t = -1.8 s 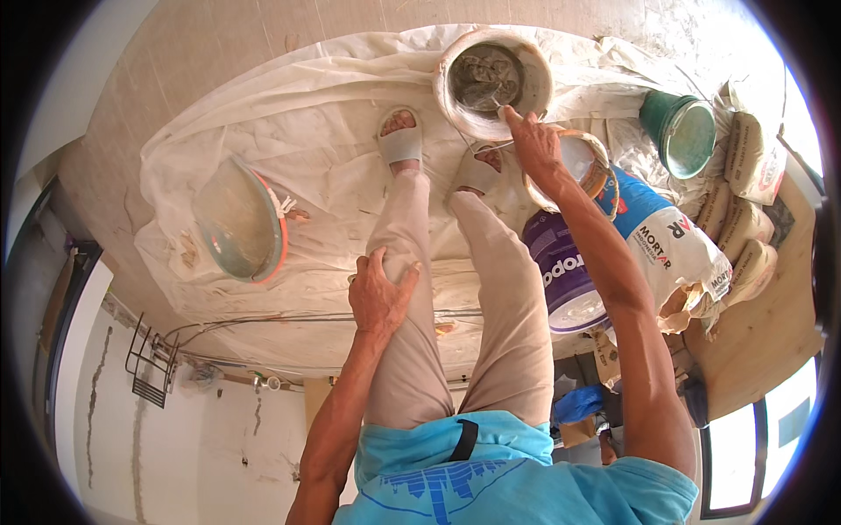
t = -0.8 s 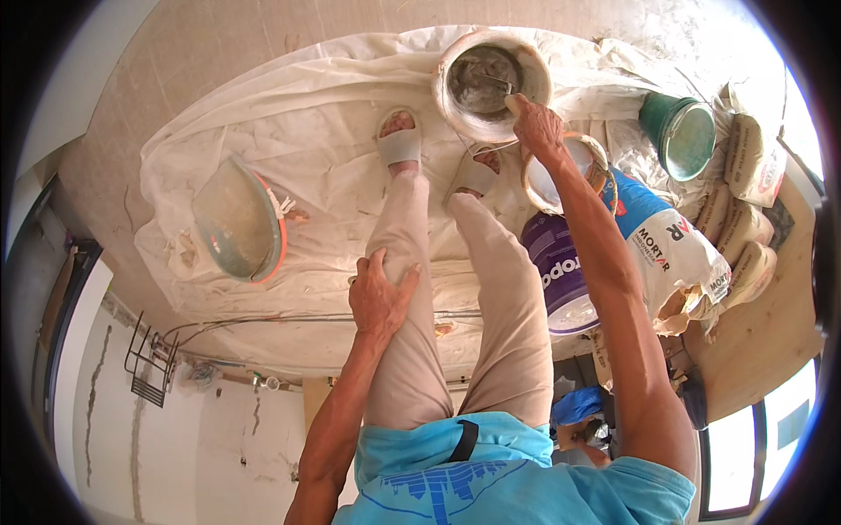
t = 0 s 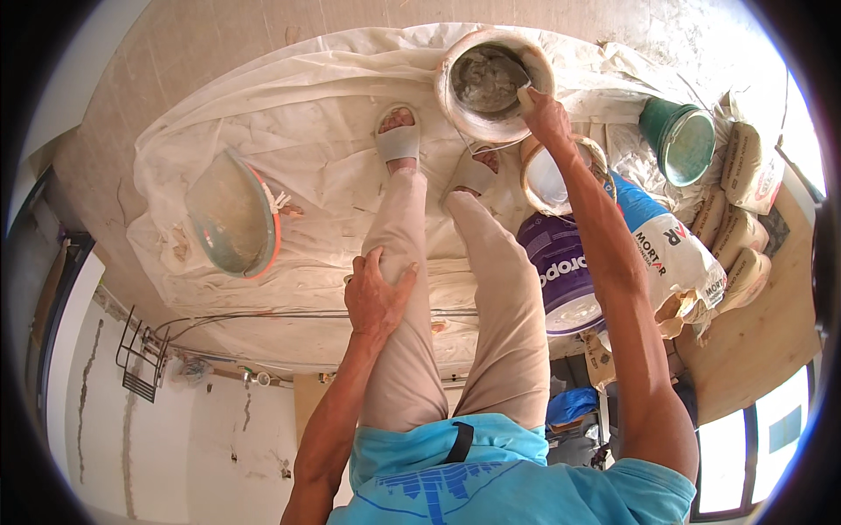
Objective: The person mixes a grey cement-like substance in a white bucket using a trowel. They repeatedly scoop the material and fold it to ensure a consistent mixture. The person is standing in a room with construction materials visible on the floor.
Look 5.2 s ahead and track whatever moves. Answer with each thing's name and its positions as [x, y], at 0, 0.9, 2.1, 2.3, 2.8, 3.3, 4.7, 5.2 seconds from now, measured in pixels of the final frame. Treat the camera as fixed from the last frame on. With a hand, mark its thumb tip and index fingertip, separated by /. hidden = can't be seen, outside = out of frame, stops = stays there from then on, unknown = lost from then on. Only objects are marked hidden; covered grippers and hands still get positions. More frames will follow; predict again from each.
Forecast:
metal trowel with a wooden handle: [524, 85] [521, 89] [518, 91] [518, 90] [517, 88] [514, 104] [502, 81] [482, 96]
right hand: [530, 106]/[526, 87] [529, 121]/[525, 102] [522, 123]/[521, 105] [524, 127]/[522, 107] [520, 118]/[519, 104] [524, 114]/[519, 115] [505, 108]/[505, 91] [501, 116]/[494, 104]

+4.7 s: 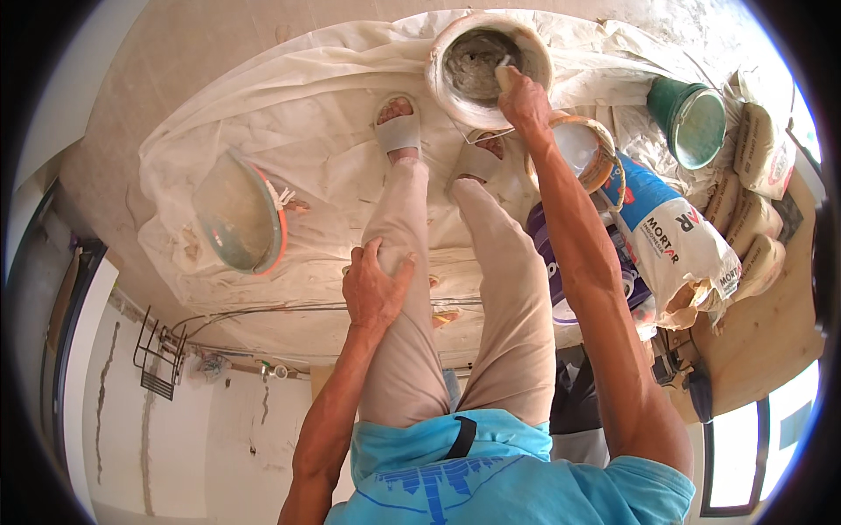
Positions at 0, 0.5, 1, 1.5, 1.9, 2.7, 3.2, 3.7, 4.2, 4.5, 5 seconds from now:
metal trowel with a wooden handle: [503, 64] [482, 81] [514, 72] [508, 87] [508, 87] [516, 85] [524, 79] [510, 94] [509, 95] [508, 89] [504, 95]
right hand: [508, 93]/[507, 75] [504, 101]/[495, 89] [533, 102]/[522, 82] [524, 112]/[514, 95] [526, 113]/[510, 91] [542, 113]/[534, 100] [542, 106]/[535, 96] [518, 108]/[517, 95] [517, 121]/[515, 98] [515, 120]/[511, 95] [529, 122]/[516, 103]

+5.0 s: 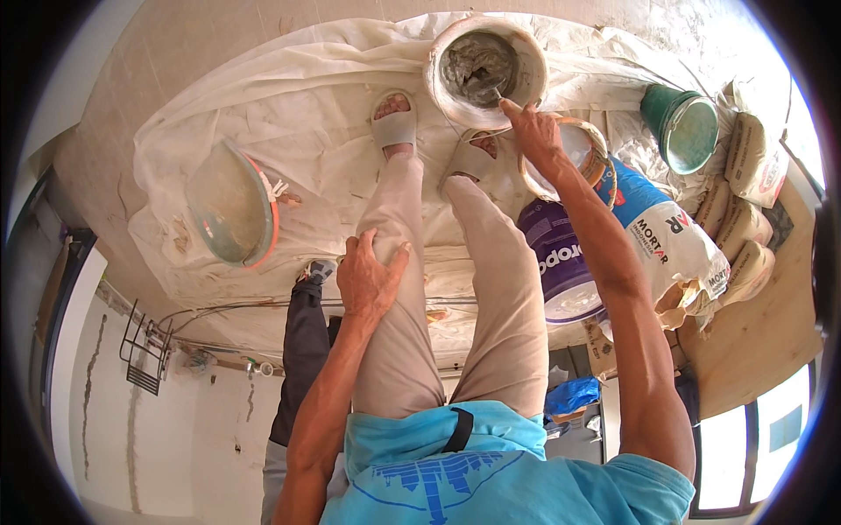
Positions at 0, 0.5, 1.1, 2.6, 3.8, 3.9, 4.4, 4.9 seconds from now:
metal trowel with a wooden handle: [495, 94] [503, 90] [516, 74] [511, 84] [498, 98] [492, 103] [513, 85] [512, 95]
right hand: [520, 121]/[507, 102] [508, 119]/[505, 100] [526, 112]/[521, 80] [521, 111]/[514, 83] [512, 119]/[501, 99] [505, 124]/[498, 104] [516, 122]/[515, 94] [512, 119]/[511, 97]

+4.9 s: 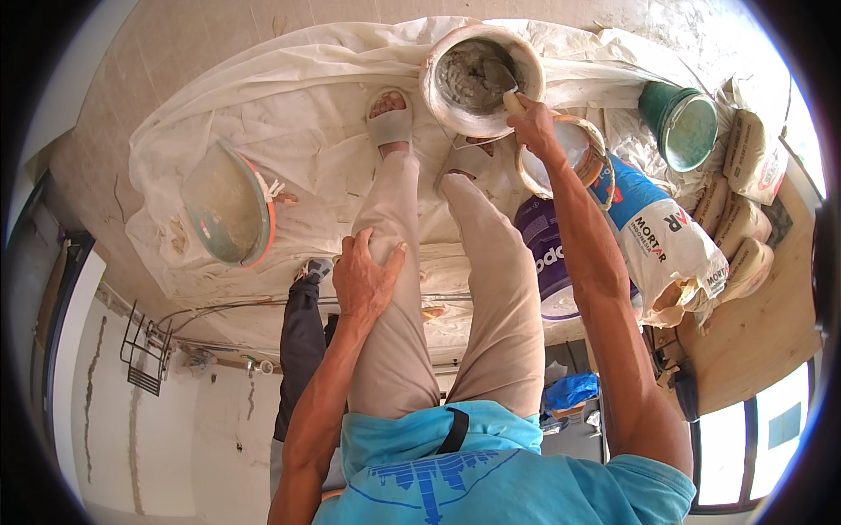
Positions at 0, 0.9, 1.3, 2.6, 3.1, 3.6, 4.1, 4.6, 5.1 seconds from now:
metal trowel with a wooden handle: [511, 92] [497, 95] [507, 80] [504, 94] [505, 79] [501, 102] [487, 96] [500, 96] [483, 69]
right hand: [511, 117]/[509, 94] [512, 137]/[504, 104] [505, 115]/[507, 99] [505, 131]/[505, 106] [495, 101]/[502, 105] [512, 109]/[508, 111] [498, 136]/[493, 103] [510, 139]/[510, 106] [493, 97]/[487, 79]

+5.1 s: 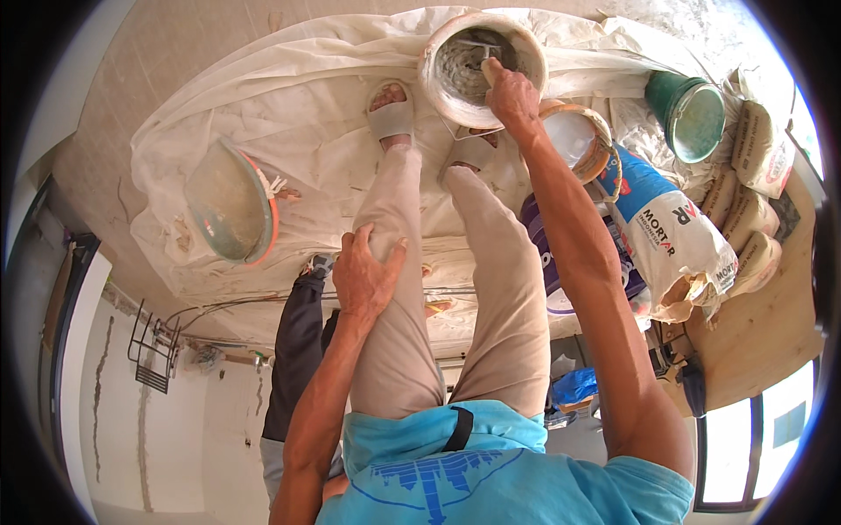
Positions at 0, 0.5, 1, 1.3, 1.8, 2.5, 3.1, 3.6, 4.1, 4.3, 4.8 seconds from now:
metal trowel with a wooden handle: [486, 59] [469, 83] [502, 82] [496, 73] [498, 83] [506, 102] [488, 102] [483, 101] stops
right hand: [497, 88]/[490, 70] [490, 107]/[484, 94] [530, 118]/[512, 92] [510, 111]/[498, 83] [520, 127]/[504, 92] [519, 147]/[519, 110] [494, 133]/[494, 110] [491, 127]/[490, 103] stops

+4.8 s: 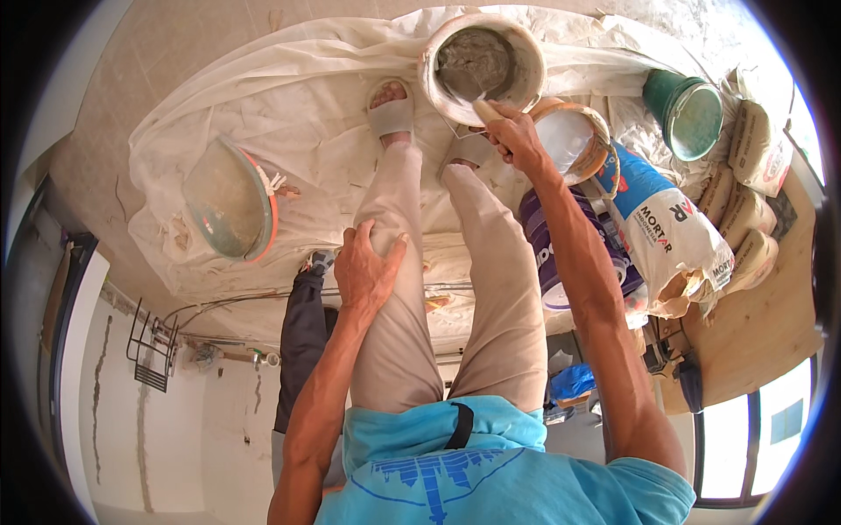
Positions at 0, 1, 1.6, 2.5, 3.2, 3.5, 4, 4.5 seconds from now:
metal trowel with a wooden handle: [478, 100] [491, 99] [468, 90] [465, 95] [476, 66] [477, 65] [492, 72] [494, 73]
right hand: [490, 126]/[490, 100] [503, 123]/[507, 116] [503, 106]/[483, 87] [492, 106]/[490, 107] [509, 71]/[491, 58] [510, 79]/[491, 66] [512, 91]/[503, 75] [518, 100]/[508, 83]

